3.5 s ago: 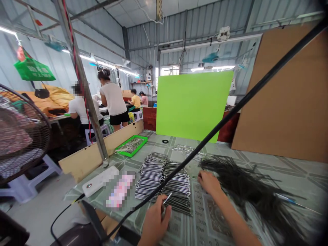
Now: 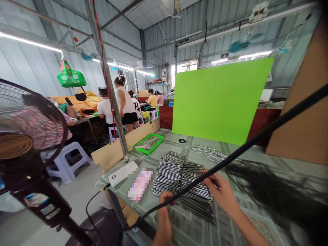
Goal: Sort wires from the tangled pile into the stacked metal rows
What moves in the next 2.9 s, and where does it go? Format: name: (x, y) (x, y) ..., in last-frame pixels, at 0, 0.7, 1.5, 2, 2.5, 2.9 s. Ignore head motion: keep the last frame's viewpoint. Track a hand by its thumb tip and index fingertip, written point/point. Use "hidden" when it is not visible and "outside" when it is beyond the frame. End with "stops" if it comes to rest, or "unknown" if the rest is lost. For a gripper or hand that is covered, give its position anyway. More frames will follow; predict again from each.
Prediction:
left hand: (162, 206)/(172, 199) (165, 205)/(177, 204) (181, 210)/(196, 204) (249, 189)/(261, 179) outside/(225, 245) outside/(201, 233)
right hand: (204, 177)/(200, 173) (191, 164)/(188, 164) (217, 151)/(212, 155) unknown

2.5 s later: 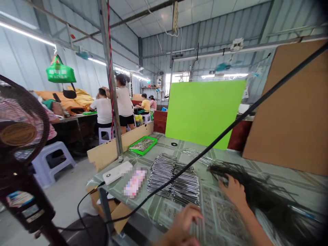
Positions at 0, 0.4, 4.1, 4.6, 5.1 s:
left hand: (200, 245)/(207, 222) (190, 244)/(189, 217) unknown
right hand: (218, 179)/(221, 176) (226, 189)/(223, 186) (211, 178)/(206, 173) (195, 159)/(194, 162) (207, 173)/(203, 174)

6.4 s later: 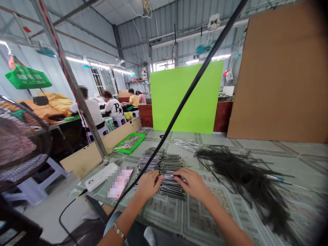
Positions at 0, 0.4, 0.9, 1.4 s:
left hand: (162, 175)/(159, 181) (164, 175)/(160, 181) (163, 177)/(159, 181) (177, 184)/(174, 164)

